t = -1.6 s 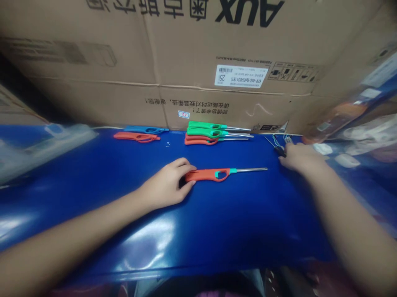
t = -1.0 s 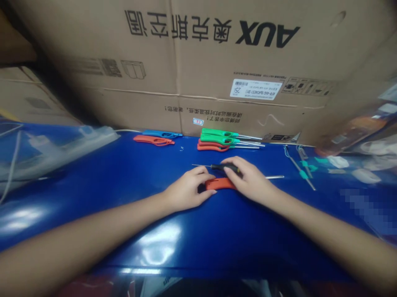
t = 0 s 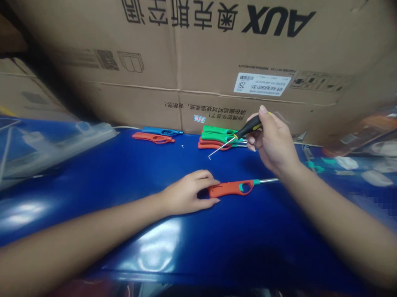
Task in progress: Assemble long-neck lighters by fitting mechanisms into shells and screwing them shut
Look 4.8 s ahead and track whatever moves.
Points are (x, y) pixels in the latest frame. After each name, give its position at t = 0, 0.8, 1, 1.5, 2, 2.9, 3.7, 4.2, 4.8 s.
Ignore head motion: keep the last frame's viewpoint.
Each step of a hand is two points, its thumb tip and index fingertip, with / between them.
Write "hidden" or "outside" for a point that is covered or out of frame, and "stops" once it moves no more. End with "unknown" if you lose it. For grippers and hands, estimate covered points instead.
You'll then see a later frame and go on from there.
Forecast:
black and yellow screwdriver: (241, 133) (233, 143) (234, 144) (236, 153) (229, 162) (226, 157) (222, 159) (226, 161) (224, 162)
tiny silver screw: (210, 158) (209, 172) (209, 173) (214, 182) hidden hidden hidden hidden hidden
left hand: (217, 202)/(224, 185) (215, 176)/(213, 175) (216, 178)/(214, 176) (219, 188)/(217, 189) (219, 201)/(219, 200) (217, 199)/(225, 184) stops
right hand: (259, 104)/(251, 122) (244, 114)/(240, 131) (246, 113)/(240, 133) (244, 133)/(236, 136) (225, 171)/(214, 141) (224, 163)/(216, 139) (223, 167)/(209, 142) (224, 164)/(214, 150) (230, 157)/(206, 144)

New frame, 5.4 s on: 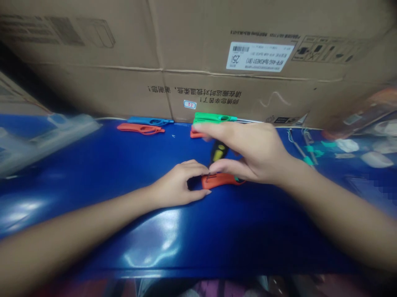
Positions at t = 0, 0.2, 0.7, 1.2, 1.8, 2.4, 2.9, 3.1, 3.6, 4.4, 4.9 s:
right hand: (208, 165)/(194, 135) (213, 156)/(191, 136) (207, 160)/(195, 143) (219, 153)/(192, 142) (206, 164)/(197, 145) (216, 153)/(191, 139) (205, 169)/(194, 153) (215, 152)/(188, 142) (214, 160)/(197, 152) (211, 168)/(195, 155) (212, 158)/(201, 147)

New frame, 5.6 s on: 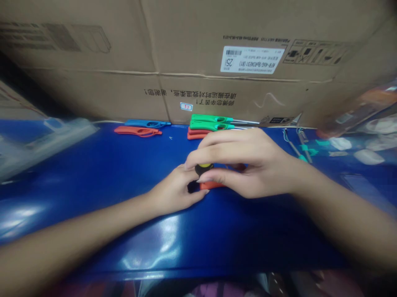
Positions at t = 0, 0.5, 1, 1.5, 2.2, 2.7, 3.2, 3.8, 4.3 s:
black and yellow screwdriver: (203, 170) (208, 165) (275, 140) (280, 148) (291, 152) (295, 152) (301, 153) stops
orange long-neck lighter: (217, 185) (215, 176) (222, 167) (219, 146) (217, 142) stops
orange lighter shell half: (138, 130) (138, 130) (138, 130) (138, 130) (138, 130) (146, 130) (173, 163) (212, 181) (217, 169)
orange lighter shell half: hidden hidden hidden hidden hidden hidden hidden (211, 186) (216, 176)
left hand: (206, 188)/(211, 183) (208, 188)/(212, 179) (200, 170)/(203, 163) (201, 150)/(200, 145) (199, 145)/(195, 138) (150, 136)/(146, 137) (178, 172)/(169, 176) (212, 195)/(221, 174) (209, 183)/(209, 166)
right hand: (203, 178)/(189, 174) (190, 177)/(198, 169) (269, 141)/(265, 144) (279, 154)/(268, 146) (292, 162)/(282, 156) (272, 148)/(269, 148) (242, 174)/(235, 175) (232, 192)/(227, 187) (237, 173)/(238, 173)

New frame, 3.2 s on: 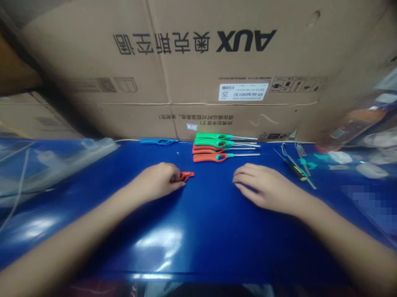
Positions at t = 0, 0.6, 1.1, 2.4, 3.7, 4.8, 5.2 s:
orange lighter shell half: (180, 175) (213, 191) (217, 180) (222, 181) (216, 182) (206, 173) (206, 173)
orange lighter shell half: hidden (212, 196) (217, 187) (222, 189) (217, 198) (213, 188) (204, 188)
lighter mechanism with metal tube and wires: (295, 165) (295, 165) (295, 165) (295, 165) (295, 165) (288, 145) (234, 173)
left hand: (184, 183)/(176, 186) (213, 204)/(221, 186) (211, 193)/(211, 178) (206, 190)/(210, 177) (204, 194)/(215, 189) (200, 192)/(204, 186) (194, 193)/(195, 186)
right hand: (240, 186)/(234, 186) (231, 202)/(227, 198) (235, 184)/(237, 184) (245, 178)/(248, 182) (233, 193)/(232, 189) (283, 148)/(287, 151) (240, 176)/(240, 179)

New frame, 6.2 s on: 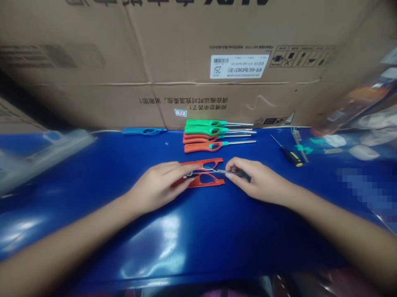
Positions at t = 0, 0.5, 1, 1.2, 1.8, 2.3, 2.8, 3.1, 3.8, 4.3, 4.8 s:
lighter mechanism with metal tube and wires: (221, 172) (223, 183) (228, 184) (227, 180) (225, 181) (225, 180) (224, 187) (225, 185) (231, 178) (225, 187) (223, 185)
left hand: (191, 181)/(201, 168) (191, 177)/(197, 172) (190, 180)/(195, 177) (191, 180)/(193, 179) (195, 181)/(195, 180) (194, 181)/(196, 180) (198, 187)/(198, 186) stops
right hand: (227, 176)/(227, 176) (229, 183)/(225, 185) (236, 184)/(232, 187) (234, 182)/(231, 183) (230, 181)/(231, 182) (228, 183)/(221, 180) (226, 185)/(229, 189) (226, 188)/(223, 187) (220, 197)/(207, 191) (220, 191)/(218, 191) (220, 180)/(224, 176)

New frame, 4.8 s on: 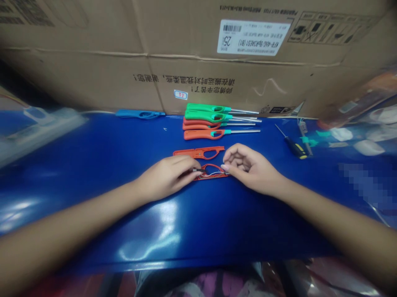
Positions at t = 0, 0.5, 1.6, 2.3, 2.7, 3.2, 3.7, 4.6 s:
left hand: (198, 175)/(200, 172) (199, 175)/(199, 173) (203, 171)/(202, 170) (199, 171)/(207, 168) (203, 171)/(207, 169) (200, 174)/(206, 172) (200, 177)/(208, 172) (199, 182)/(203, 171)
right hand: (222, 169)/(226, 165) (220, 178)/(217, 178) (217, 179)/(220, 178) (221, 175)/(220, 177) (223, 173)/(220, 176) (222, 177)/(216, 178) (223, 178)/(216, 179) (223, 176)/(219, 177)

